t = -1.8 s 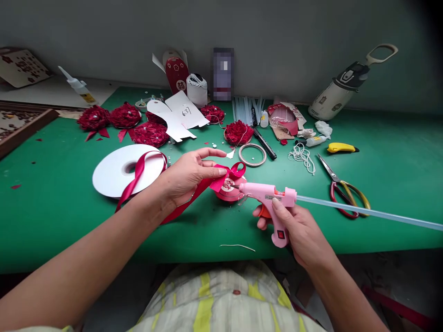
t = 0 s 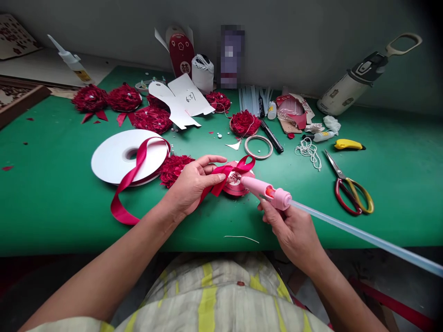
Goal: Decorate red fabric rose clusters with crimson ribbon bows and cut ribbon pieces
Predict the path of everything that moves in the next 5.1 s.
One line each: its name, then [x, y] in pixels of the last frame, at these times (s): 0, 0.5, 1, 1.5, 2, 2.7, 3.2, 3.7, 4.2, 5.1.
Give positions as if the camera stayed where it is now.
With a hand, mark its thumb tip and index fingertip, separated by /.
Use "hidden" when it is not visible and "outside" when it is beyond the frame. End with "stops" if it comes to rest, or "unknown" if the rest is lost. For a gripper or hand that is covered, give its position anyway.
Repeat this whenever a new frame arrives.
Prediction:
pink hot glue gun: [269, 193] [267, 198] [265, 196] [265, 194] [272, 194] [272, 192] [298, 194] [323, 177] [322, 179] [316, 182]
crimson satin ribbon: [224, 174] [223, 175] [222, 175] [223, 176] [224, 176] [229, 180] [231, 181] [233, 184] stops
left hand: [230, 176]/[228, 160] [228, 176]/[227, 160] [228, 176]/[227, 161] [230, 177]/[228, 161] [231, 178]/[229, 162] [232, 179]/[232, 164] [232, 183]/[231, 168] [233, 191]/[231, 177] [231, 191]/[227, 181] [200, 216]/[192, 220]
right hand: [264, 206]/[261, 212] [262, 211]/[261, 218] [261, 209]/[260, 216] [262, 207]/[260, 210] [267, 206]/[266, 211] [269, 204]/[263, 212] [296, 199]/[282, 206] [325, 176]/[311, 176] [326, 180]/[312, 180] [319, 182]/[304, 181]

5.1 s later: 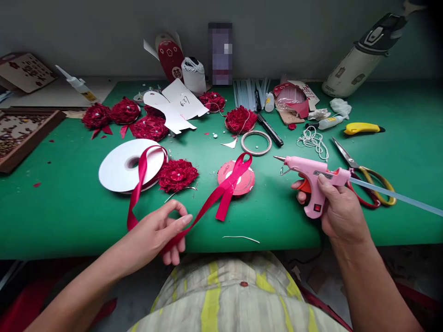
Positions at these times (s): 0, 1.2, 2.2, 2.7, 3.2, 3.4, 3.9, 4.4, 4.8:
pink hot glue gun: [316, 176] [315, 176] [293, 188] [316, 156] [311, 137] [301, 141] [290, 144] [290, 146] [299, 148]
crimson satin ribbon: [226, 186] [234, 176] [230, 174] [229, 175] [233, 173] [232, 172] [230, 173] stops
left hand: [193, 220]/[188, 223] [228, 205]/[244, 182] [216, 204]/[229, 181] [208, 196]/[228, 183] [221, 191]/[233, 182] [220, 192]/[233, 182] [216, 192]/[231, 187] [216, 192]/[228, 192] [219, 193]/[227, 194]
right hand: [319, 175]/[303, 176] [317, 176]/[303, 175] [292, 191]/[276, 194] [317, 160]/[301, 160] [308, 140]/[300, 141] [295, 148]/[290, 147] [284, 154]/[285, 156] [282, 159]/[284, 155] [288, 162]/[290, 156]

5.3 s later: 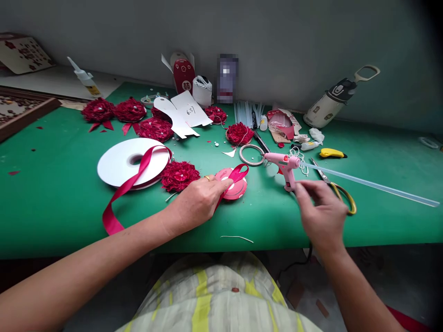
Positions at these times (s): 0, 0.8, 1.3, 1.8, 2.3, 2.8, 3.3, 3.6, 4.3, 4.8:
pink hot glue gun: [286, 165] [286, 165] [286, 165] [286, 165] [286, 165] [296, 170] [246, 205] [242, 202] stops
crimson satin ribbon: [232, 178] [220, 191] [217, 191] [221, 188] [224, 186] [222, 187] [216, 188] [213, 189] stops
left hand: [220, 192]/[232, 186] [204, 199]/[216, 188] [209, 196]/[211, 192] [218, 183]/[224, 182] [217, 183]/[222, 182] [218, 182]/[222, 180] [218, 183]/[222, 181] [217, 184]/[221, 182] stops
right hand: [291, 186]/[288, 181] [235, 193]/[227, 188] [229, 207]/[219, 198] [228, 208]/[220, 198] [295, 180]/[300, 171] [290, 183]/[284, 178] [255, 220]/[246, 206] [251, 220]/[243, 211] [249, 221]/[245, 215] [250, 222]/[247, 218]

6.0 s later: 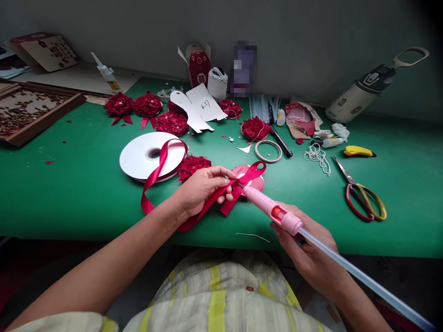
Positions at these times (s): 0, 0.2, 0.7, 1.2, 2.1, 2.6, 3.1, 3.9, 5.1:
pink hot glue gun: [273, 210] [302, 210] [328, 202] [345, 197] [338, 195] [339, 194] [343, 196] [347, 194] [330, 151]
crimson satin ribbon: [234, 186] [234, 186] [236, 185] [237, 186] [245, 179] [242, 183] [242, 183] [250, 176] [238, 185]
left hand: [232, 182]/[236, 179] [231, 183]/[233, 178] [223, 189]/[228, 179] [219, 193]/[223, 179] [256, 217]/[250, 177] [250, 216]/[246, 176] [246, 218]/[243, 185] [255, 214]/[251, 174] [246, 143]/[243, 136]
right hand: [280, 228]/[271, 211] [295, 232]/[291, 221] [324, 210]/[316, 203] [339, 206]/[330, 198] [328, 203]/[319, 197] [329, 204]/[320, 198] [331, 205]/[320, 199] [333, 203]/[321, 197] [315, 157]/[311, 159]

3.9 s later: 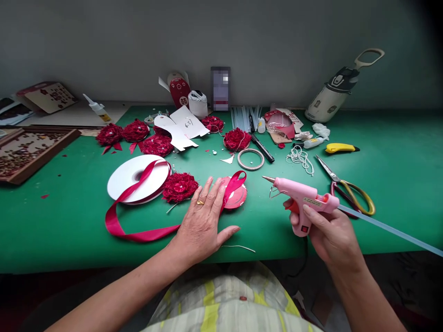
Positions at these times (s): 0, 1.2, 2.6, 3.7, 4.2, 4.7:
pink hot glue gun: [305, 199] [299, 157] [295, 164] stops
crimson satin ribbon: [230, 187] [220, 198] [222, 175] [202, 204] [202, 212] [203, 189]
red fabric rose cluster with pink round base: [234, 194] [234, 194] [222, 188] [218, 177] [221, 188] [229, 162]
left hand: [236, 225]/[227, 187] [221, 157]/[221, 150] [230, 209]/[223, 178] [207, 185]/[216, 168] [217, 195]/[222, 175] [202, 155]/[227, 143]
right hand: [304, 207]/[295, 202] [292, 161]/[291, 163] [236, 183]/[235, 173] [217, 173]/[214, 168] [226, 146]/[226, 132] [278, 52]/[243, 73]

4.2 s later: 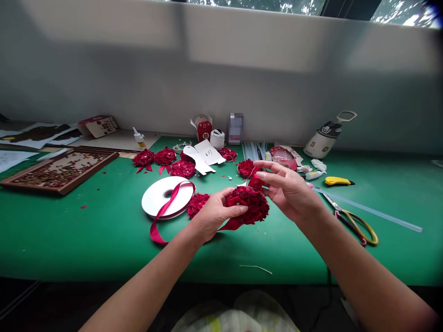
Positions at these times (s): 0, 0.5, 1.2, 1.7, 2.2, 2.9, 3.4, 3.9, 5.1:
crimson satin ribbon: [233, 224] [241, 202] [253, 225] [248, 216] [255, 216] [249, 205] [252, 206] [259, 206] [266, 192]
red fabric rose cluster with pink round base: [247, 205] [259, 184] [270, 188] [242, 183] [225, 173] [232, 174] [230, 172] [234, 168] [238, 164]
scissors with red and yellow handles: [347, 219] [347, 219] [347, 219] [347, 219] [347, 219] [342, 211] [329, 233] [306, 272] [267, 247]
left hand: [250, 207]/[249, 194] [248, 177]/[261, 171] [257, 186]/[267, 183] [237, 183]/[241, 180] [229, 175]/[227, 167] [237, 177]/[235, 166] [233, 173]/[231, 166] [237, 167]/[236, 159] [238, 160]/[236, 151]
right hand: [261, 173]/[256, 163] [296, 133]/[277, 137] [298, 132]/[278, 143] [264, 190]/[248, 199] [260, 215]/[252, 222] [360, 225]/[358, 221] unknown

